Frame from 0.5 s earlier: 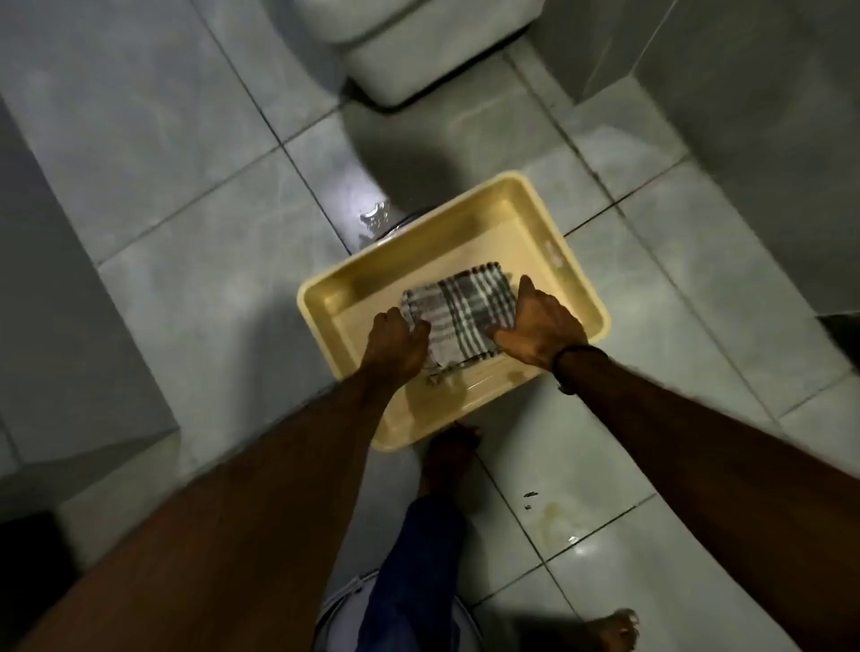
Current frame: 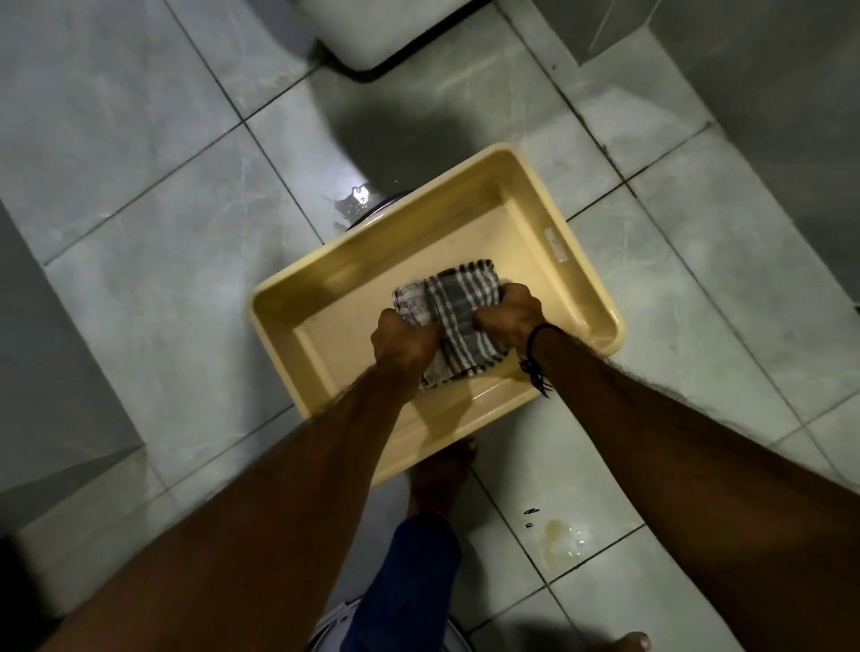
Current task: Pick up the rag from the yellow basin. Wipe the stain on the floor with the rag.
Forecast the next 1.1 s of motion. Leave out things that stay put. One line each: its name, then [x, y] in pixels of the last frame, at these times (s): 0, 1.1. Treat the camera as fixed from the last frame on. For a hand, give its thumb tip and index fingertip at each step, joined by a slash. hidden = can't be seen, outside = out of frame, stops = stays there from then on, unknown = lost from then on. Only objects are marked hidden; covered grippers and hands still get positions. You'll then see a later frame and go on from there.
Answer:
checkered rag: [450, 321] [675, 510]
left hand: [439, 323]/[406, 317] [598, 455]/[618, 424]
right hand: [472, 318]/[480, 303] [683, 499]/[680, 491]

